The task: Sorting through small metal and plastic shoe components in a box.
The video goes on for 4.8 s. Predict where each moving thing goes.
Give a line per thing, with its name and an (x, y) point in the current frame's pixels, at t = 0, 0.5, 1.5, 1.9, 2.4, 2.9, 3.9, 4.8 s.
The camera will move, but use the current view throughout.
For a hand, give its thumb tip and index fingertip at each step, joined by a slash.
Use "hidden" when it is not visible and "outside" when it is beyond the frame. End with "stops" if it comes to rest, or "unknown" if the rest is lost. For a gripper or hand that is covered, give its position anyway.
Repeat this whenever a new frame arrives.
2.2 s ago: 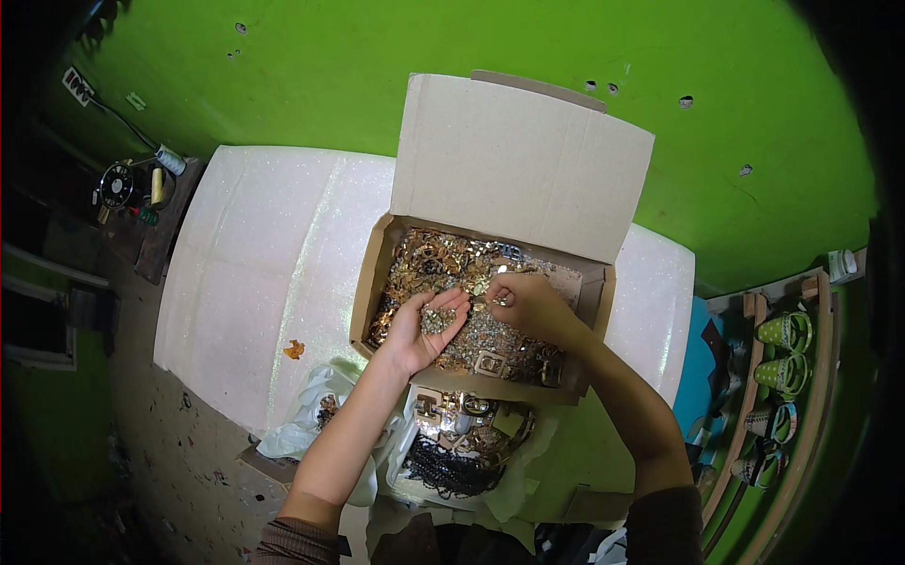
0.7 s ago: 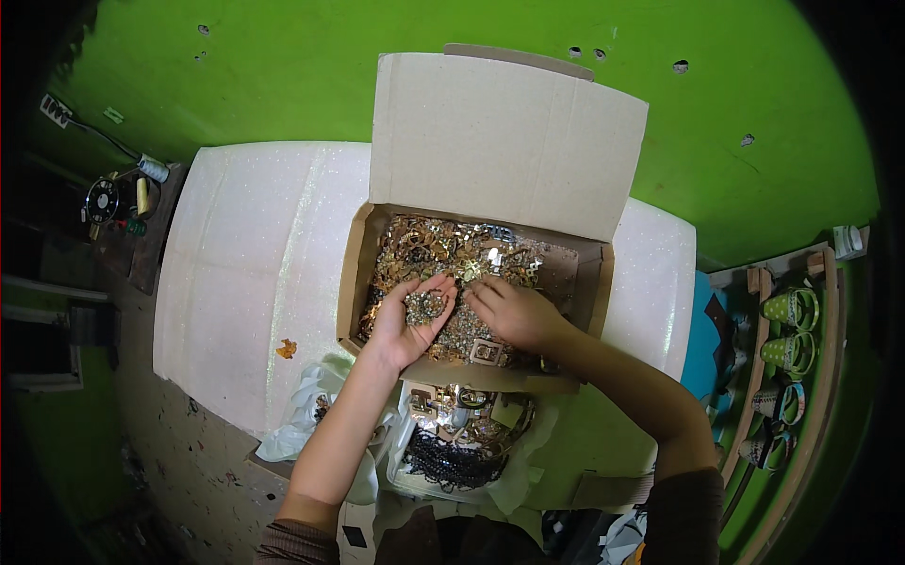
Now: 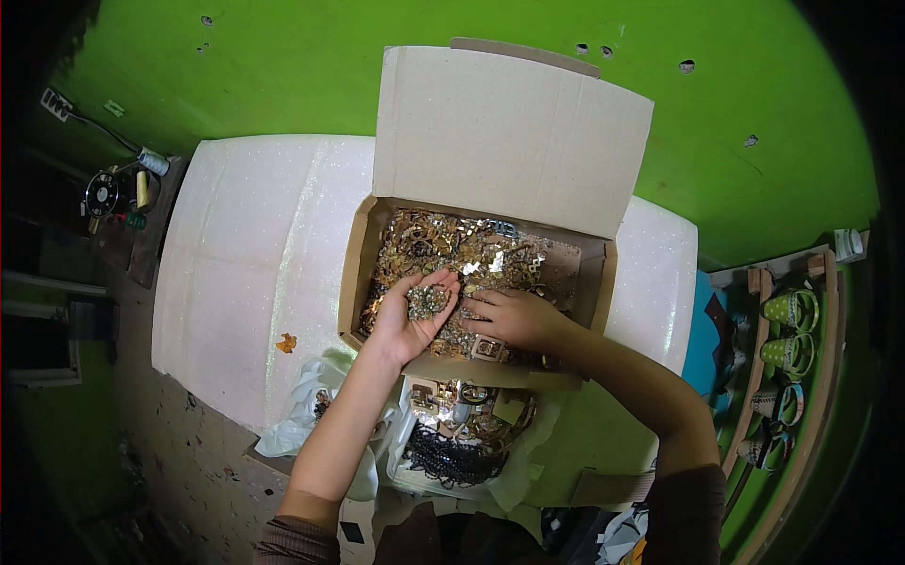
handful of small silver ornaments: (427, 301) (426, 300) (426, 300) (431, 304) (439, 305) (427, 367) (352, 445) (347, 439)
left hand: (419, 276)/(446, 271) (419, 276)/(445, 272) (418, 276)/(445, 272) (426, 274)/(451, 273) (428, 273)/(450, 272) (413, 335)/(440, 323) (349, 421)/(366, 420) (344, 417)/(360, 416)
right hand: (492, 330)/(470, 322) (491, 333)/(479, 326) (491, 323)/(488, 317) (487, 284)/(482, 277) (449, 300)/(434, 286) (464, 393)/(449, 373) (356, 478)/(361, 467) (447, 465)/(451, 457)

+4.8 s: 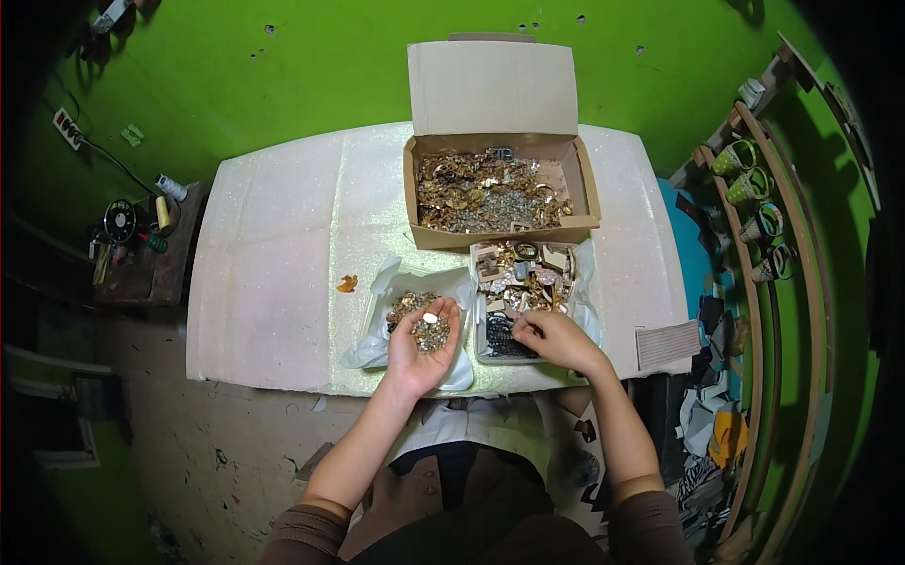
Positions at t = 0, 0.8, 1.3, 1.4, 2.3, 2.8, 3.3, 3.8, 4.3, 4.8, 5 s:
handful of small silver ornaments: (430, 333) (431, 343) (397, 344) (388, 342) (396, 337) (403, 329) (409, 329) hidden hidden hidden hidden
left hand: (424, 309)/(438, 302) (428, 317)/(442, 316) (389, 323)/(408, 310) (380, 319)/(400, 305) (387, 316)/(407, 305) (388, 314)/(412, 305) (388, 305)/(418, 305) (387, 310)/(409, 307) (383, 298)/(409, 292) (417, 323)/(421, 301) (457, 319)/(451, 294)
right hand: (525, 333)/(525, 329) (444, 326)/(447, 319) (450, 314)/(452, 309) (456, 313)/(458, 309) (462, 335)/(456, 316) (463, 330)/(456, 314) (465, 329)/(458, 314) (470, 330)/(463, 317) (456, 328)/(448, 313) (484, 344)/(468, 329) (510, 340)/(497, 325)

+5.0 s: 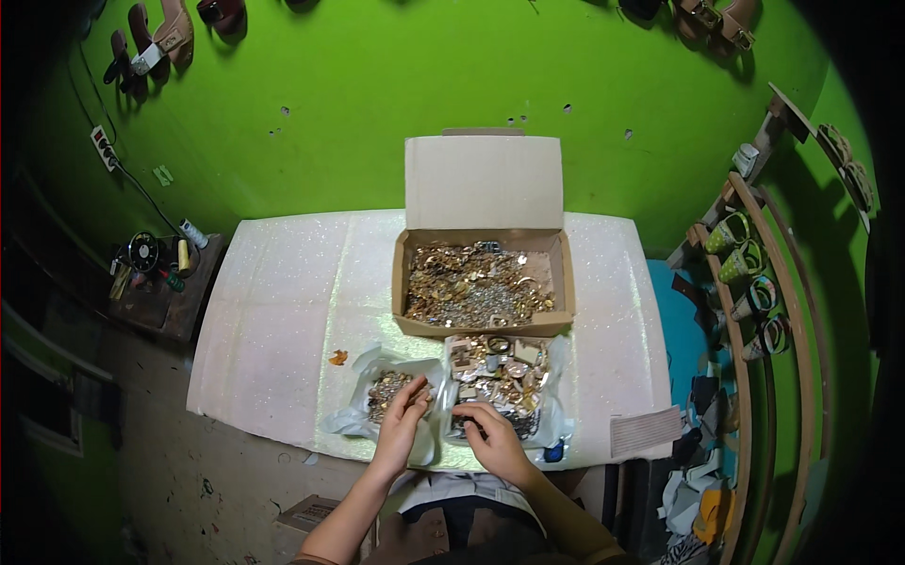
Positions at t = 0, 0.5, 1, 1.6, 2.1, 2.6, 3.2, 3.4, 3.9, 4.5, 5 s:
blue-silver rectangular buckle: (489, 247) (489, 247) (489, 247) (501, 254) (511, 260) (489, 264) (461, 277) (458, 280) (455, 273) (449, 263) hidden
left hand: (423, 402)/(422, 378) (467, 335)/(449, 309) (454, 275)/(447, 260) (436, 279)/(438, 272) (443, 267)/(437, 261) (443, 275)/(433, 264) (429, 260)/(425, 258) (427, 261)/(425, 258) (424, 260)/(423, 261) (412, 260)/(423, 260) (427, 257)/(423, 263)
right hand: (470, 425)/(458, 411) (519, 328)/(508, 320) (507, 259)/(506, 261) (501, 263)/(504, 260) (518, 272)/(523, 277) (490, 283)/(490, 288) (466, 282)/(471, 290) (460, 282)/(467, 290) (452, 282)/(456, 289) (445, 278)/(452, 287) (453, 284)/(451, 289)

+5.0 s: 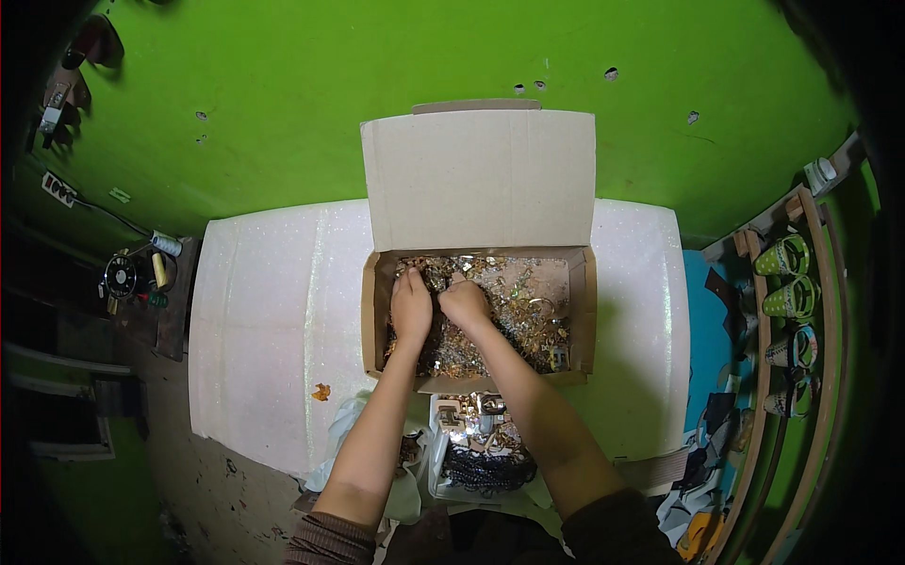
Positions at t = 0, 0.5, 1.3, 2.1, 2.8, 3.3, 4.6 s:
black beaded cord ornament: hidden hidden (459, 280) (478, 295) (478, 272) (471, 323) (501, 327)
dark metal ornament cluster: hidden hidden (433, 305) (467, 316) (467, 316) (462, 328) (489, 332)
left hand: (412, 270)/(410, 268) (393, 272)/(410, 257) (412, 289)/(432, 273) (450, 291)/(471, 281) (449, 292)/(465, 278) (453, 291)/(476, 284) (479, 307)/(494, 299)
right hand: (447, 294)/(446, 298) (442, 296)/(449, 307) (480, 284)/(481, 280) (483, 298)/(475, 281) (477, 270)/(467, 245) (475, 310)/(455, 296) (517, 332)/(517, 319)

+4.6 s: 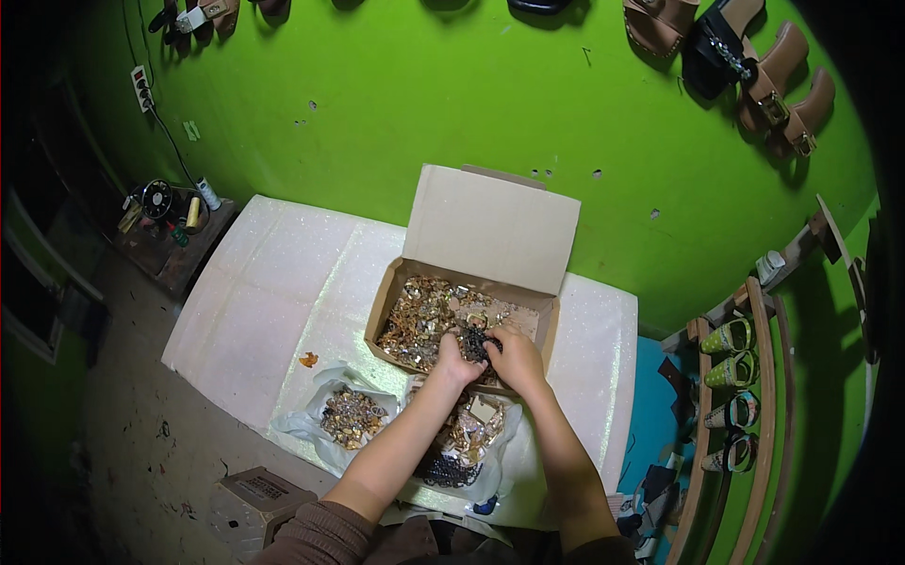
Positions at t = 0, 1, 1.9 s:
black beaded cord ornament: (477, 342) (501, 313) (505, 250)
dark metal ornament cluster: (465, 347) (472, 342) (432, 323)
left hand: (462, 326)/(476, 321) (462, 325)/(480, 316) (426, 307)/(437, 302)
right hand: (489, 344)/(491, 335) (515, 298)/(519, 290) (518, 231)/(523, 227)

